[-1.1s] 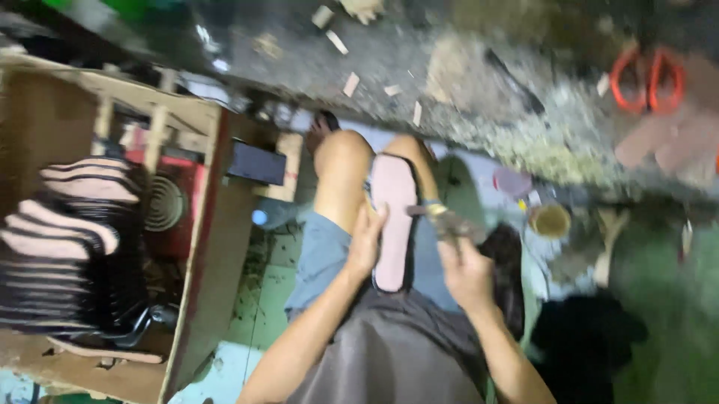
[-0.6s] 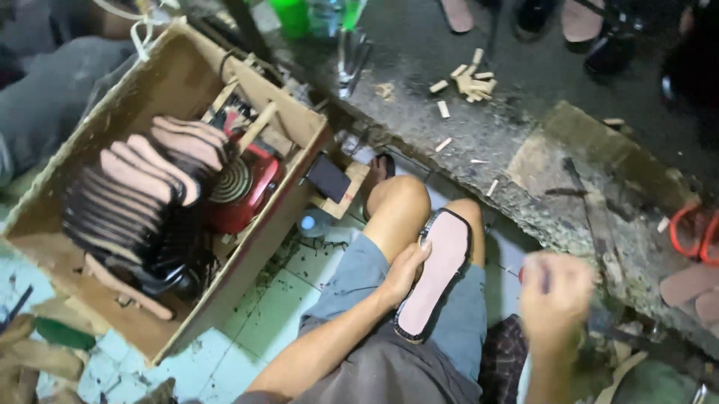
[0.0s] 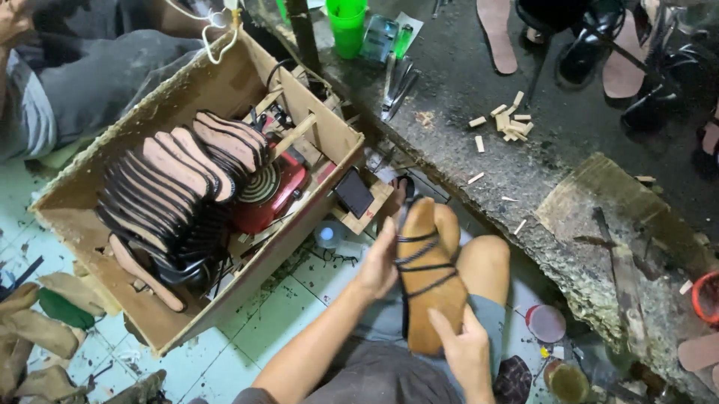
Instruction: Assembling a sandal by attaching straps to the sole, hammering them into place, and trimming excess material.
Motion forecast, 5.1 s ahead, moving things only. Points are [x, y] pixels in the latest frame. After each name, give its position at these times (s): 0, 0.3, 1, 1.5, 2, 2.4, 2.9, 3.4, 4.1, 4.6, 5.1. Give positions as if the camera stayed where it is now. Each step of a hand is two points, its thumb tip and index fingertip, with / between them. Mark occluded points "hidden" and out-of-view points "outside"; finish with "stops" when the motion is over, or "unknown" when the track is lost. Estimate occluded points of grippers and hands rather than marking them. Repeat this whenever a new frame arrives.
black strappy sandal with pink underside: [420, 265] [381, 264] [390, 268] stops
wooden shoe last: [429, 278] [390, 272] [398, 274] stops
left hand: [396, 226]/[418, 220] [356, 214]/[387, 215] [367, 204]/[391, 219] [371, 206]/[392, 220] [371, 208]/[393, 222] [371, 208]/[392, 221] [370, 208]/[392, 222] [371, 209]/[390, 217] stops
right hand: [435, 315]/[445, 296] [400, 309]/[416, 281] [405, 309]/[424, 284] stops

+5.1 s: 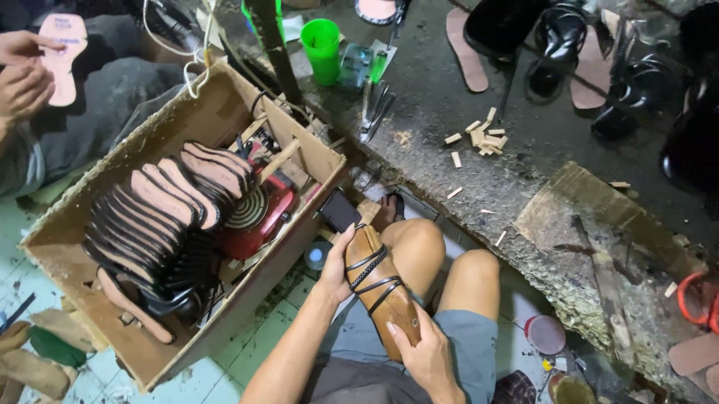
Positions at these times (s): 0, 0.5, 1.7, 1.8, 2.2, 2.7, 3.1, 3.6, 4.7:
black strappy sandal with pink underside: [374, 283] [374, 282] [383, 291] [385, 281] [364, 260] [409, 272] [415, 273] [418, 274] [395, 261]
wooden shoe last: [382, 292] [382, 292] [407, 333] [409, 329] [406, 343] [408, 374] [402, 367] stops
left hand: [356, 226]/[369, 235] [353, 225]/[376, 239] [372, 294]/[384, 263] [395, 325]/[399, 277] [386, 290]/[382, 259] [417, 291]/[420, 277] [420, 293]/[425, 277] [423, 296]/[427, 280] [404, 277]/[408, 263]
right hand: [393, 324]/[409, 300] [387, 313]/[404, 288] [410, 349]/[420, 296] [411, 347]/[423, 293] [421, 386]/[423, 324] [422, 360]/[421, 338] [424, 304]/[428, 306] [430, 307]/[433, 304] [437, 297]/[434, 296]

